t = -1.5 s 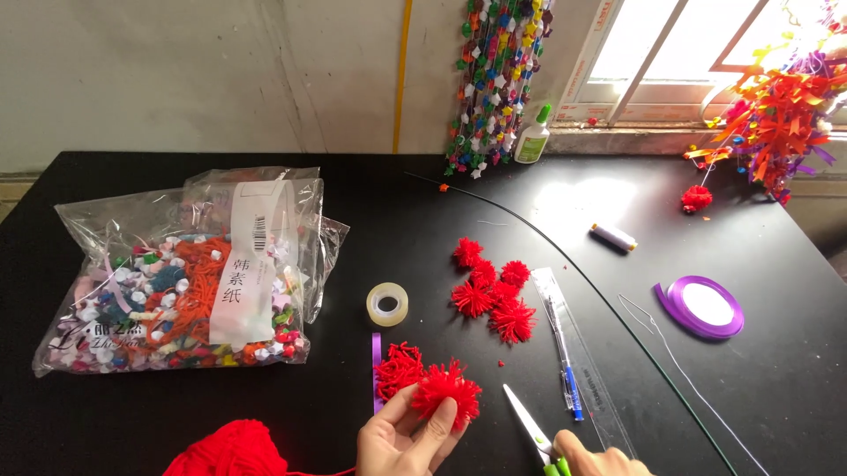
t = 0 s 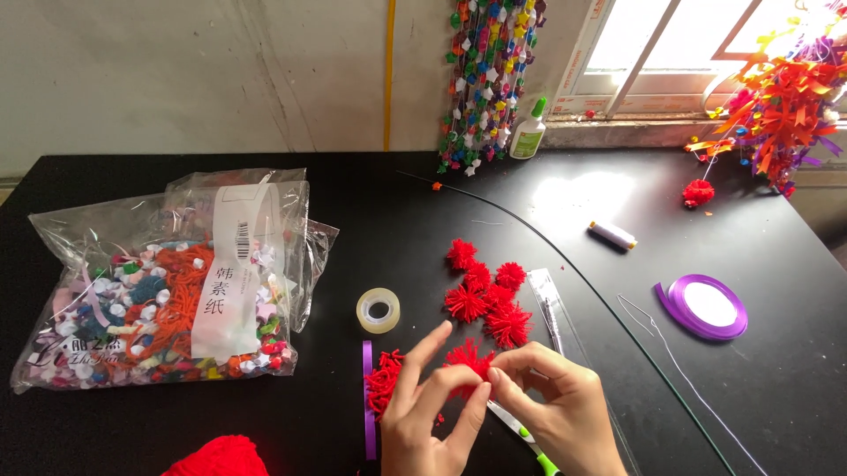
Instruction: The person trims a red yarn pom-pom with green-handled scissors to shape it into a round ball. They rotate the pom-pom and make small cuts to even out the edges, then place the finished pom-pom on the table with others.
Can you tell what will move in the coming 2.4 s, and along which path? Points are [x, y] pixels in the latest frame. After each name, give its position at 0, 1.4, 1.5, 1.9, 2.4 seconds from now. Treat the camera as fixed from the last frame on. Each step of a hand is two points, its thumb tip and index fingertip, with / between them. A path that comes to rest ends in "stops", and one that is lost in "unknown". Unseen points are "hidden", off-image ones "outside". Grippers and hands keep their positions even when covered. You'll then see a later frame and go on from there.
red yarn pom-pom: [468, 366] [466, 384] [466, 384] [467, 383] [453, 371]
left hand: [486, 385]/[478, 379] [468, 385]/[452, 350] [469, 386]/[452, 351] [475, 392]/[446, 350] [457, 374]/[461, 361]
right hand: [489, 379]/[492, 381] [491, 384]/[493, 386] [491, 385]/[494, 387] [538, 355]/[524, 373] outside

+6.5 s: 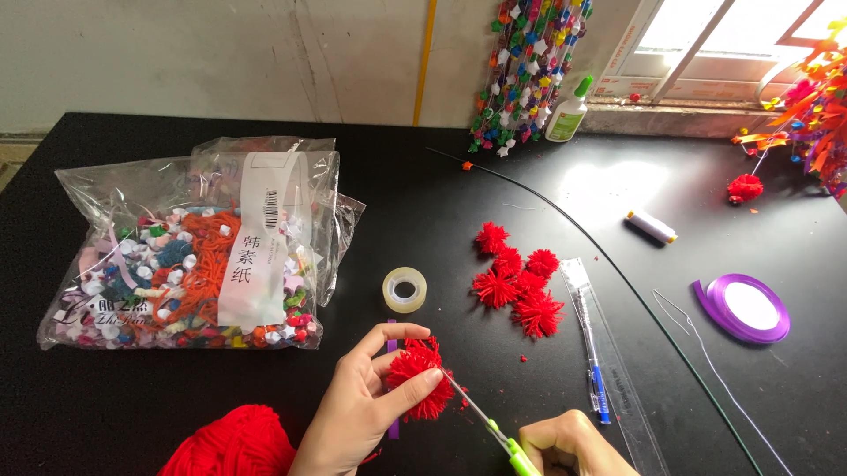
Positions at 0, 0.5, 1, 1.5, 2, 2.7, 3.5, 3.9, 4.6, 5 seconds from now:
red yarn pom-pom: [421, 386] [427, 391] [422, 388] [423, 388] [421, 385] [440, 403] [437, 418] [428, 376] [443, 384] [438, 389]
left hand: [439, 377]/[431, 338] [447, 384]/[438, 346] [442, 380]/[433, 341] [443, 381]/[435, 343] [441, 380]/[433, 344] [455, 392]/[460, 385] [458, 407]/[463, 401] [436, 368]/[436, 349] [459, 380]/[450, 349] [457, 385]/[449, 349]
right hand: [509, 474]/[561, 475] [509, 475]/[557, 474] outside/[556, 475] outside/[560, 474] [499, 475]/[562, 472] outside/[558, 470] outside/[571, 472] outside/[565, 471] [495, 475]/outside [494, 473]/[542, 473]

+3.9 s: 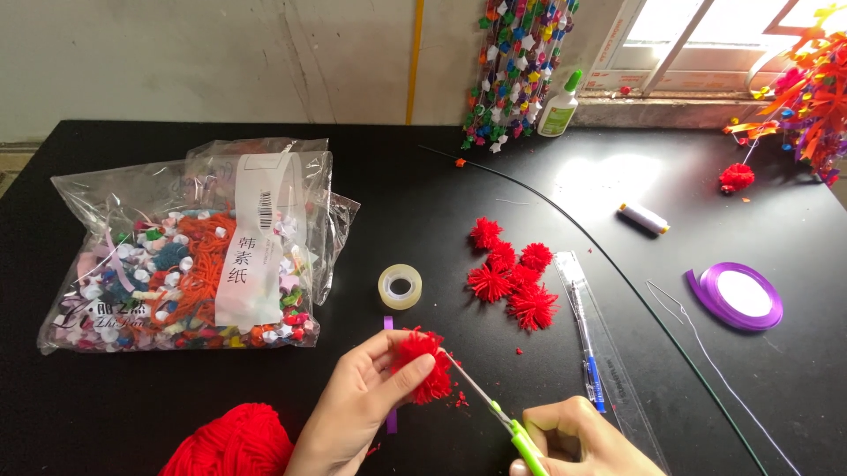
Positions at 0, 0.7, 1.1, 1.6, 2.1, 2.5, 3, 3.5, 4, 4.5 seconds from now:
red yarn pom-pom: [422, 370] [437, 377] [433, 382] [421, 376] [431, 387] [421, 381] [429, 394] [427, 376] [434, 388] [448, 357]
green-handled scissors: [499, 411] [496, 415] [494, 410] [494, 412] [491, 418] [489, 416] [492, 419] [497, 411] [491, 421] [507, 387]
left hand: [430, 362]/[431, 343] [453, 372]/[444, 343] [451, 378]/[443, 343] [432, 358]/[432, 338] [448, 377]/[443, 351] [438, 369]/[431, 342] [447, 386]/[439, 348] [439, 372]/[433, 353] [446, 375]/[444, 362] [447, 373]/[446, 334]
right hand: [502, 469]/[560, 460] [490, 465]/[531, 469] [489, 464]/[538, 463] [496, 467]/[545, 466] [488, 469]/[530, 475] [486, 471]/[544, 467] [491, 470]/outside [498, 465]/outside outside/[514, 474] [502, 433]/[504, 451]

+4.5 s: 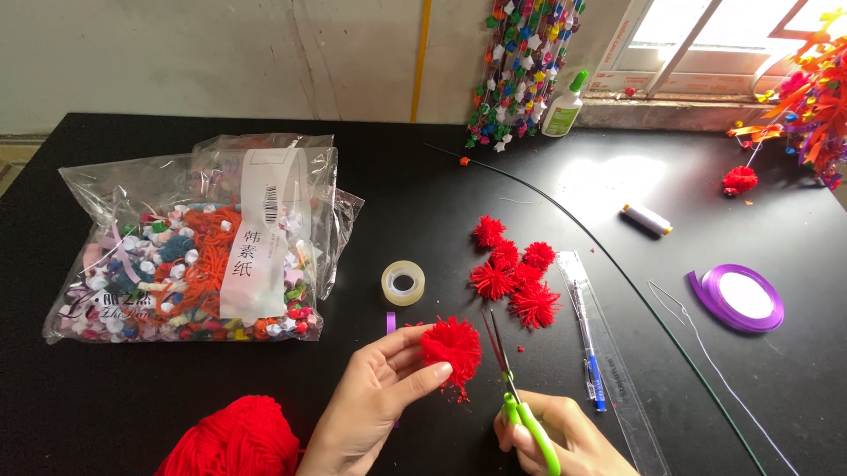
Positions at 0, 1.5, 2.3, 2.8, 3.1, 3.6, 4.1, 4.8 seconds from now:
red yarn pom-pom: [451, 352] [503, 393] [526, 379] [515, 375] [528, 391] [520, 405] [526, 412] [520, 407]
green-handled scissors: [510, 383] [611, 380] [622, 373] [617, 371] [617, 377] [605, 396] [608, 402] [604, 407]
left hand: [451, 368]/[449, 330] [501, 387]/[497, 374] [516, 397]/[506, 363] [500, 390]/[498, 378] [516, 390]/[509, 389] [513, 399]/[512, 395] [520, 409]/[518, 404] [515, 402]/[510, 408]
right hand: [504, 429]/[506, 447] [522, 390]/[562, 362] [536, 383]/[575, 360] [533, 391]/[572, 362] [532, 389]/[573, 365] [522, 404]/[565, 379] [530, 399]/[575, 381] [527, 399]/[571, 384]

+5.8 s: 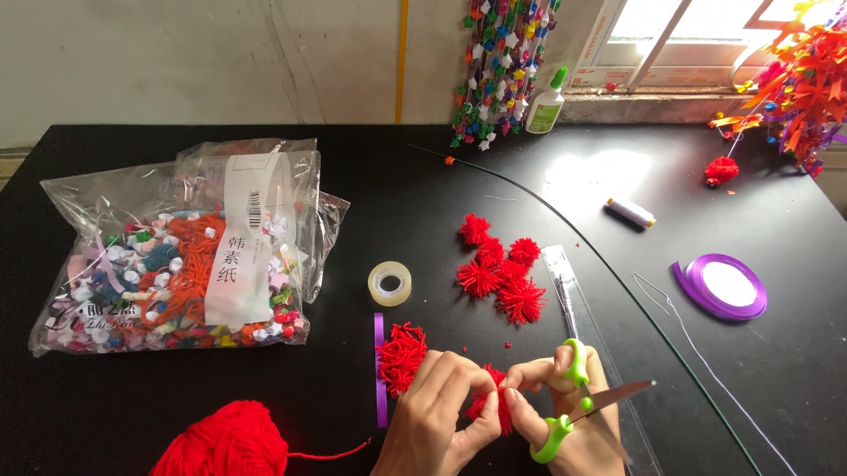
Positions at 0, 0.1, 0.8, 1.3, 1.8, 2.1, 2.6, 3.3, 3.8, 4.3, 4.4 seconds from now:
green-handled scissors: [582, 405] [591, 399] [576, 410] [569, 417] [582, 415] [580, 420] [580, 430] [604, 410] [586, 421] [569, 427] [573, 429]
right hand: [505, 399]/[522, 385] [510, 394]/[523, 385] [509, 393]/[556, 384] [506, 395]/[556, 387] [512, 393]/[560, 380] [507, 394]/[559, 381] [505, 404]/[560, 393] [527, 381]/[580, 375] [518, 393]/[570, 389] [511, 399]/[560, 395] [513, 400]/[561, 392]

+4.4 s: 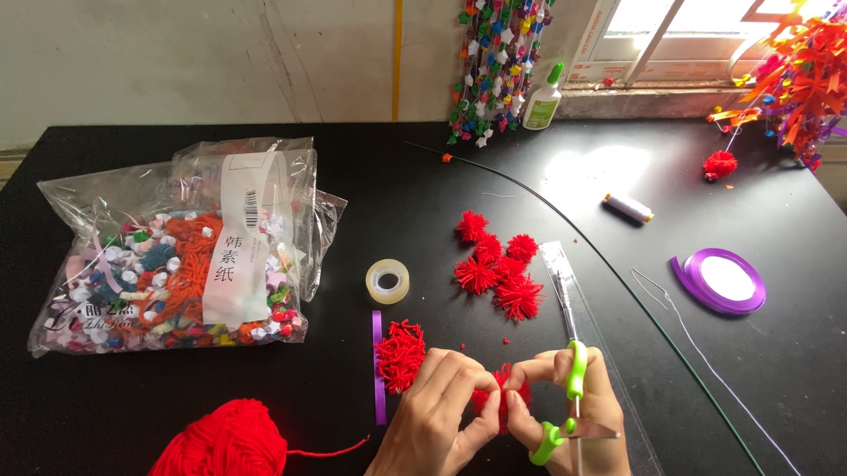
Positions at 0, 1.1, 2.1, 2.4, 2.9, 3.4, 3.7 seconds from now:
red yarn pom-pom: [500, 395] [501, 380] [499, 371] [486, 377] [475, 371] [481, 382] [483, 386]
green-handled scissors: [570, 423] [601, 398] [615, 377] [630, 373] [564, 359] [580, 361] [557, 367]
left hand: [499, 393]/[489, 396] [484, 377]/[481, 385] [512, 410]/[498, 357] [497, 390]/[482, 357] [479, 383]/[476, 340] [488, 389]/[476, 353] [476, 381]/[484, 354]
right hand: [511, 395]/[558, 387] [523, 380]/[539, 377] [528, 377]/[572, 359] [546, 378]/[559, 356] [511, 391]/[512, 412] [515, 396]/[511, 371] [505, 400]/[512, 389]

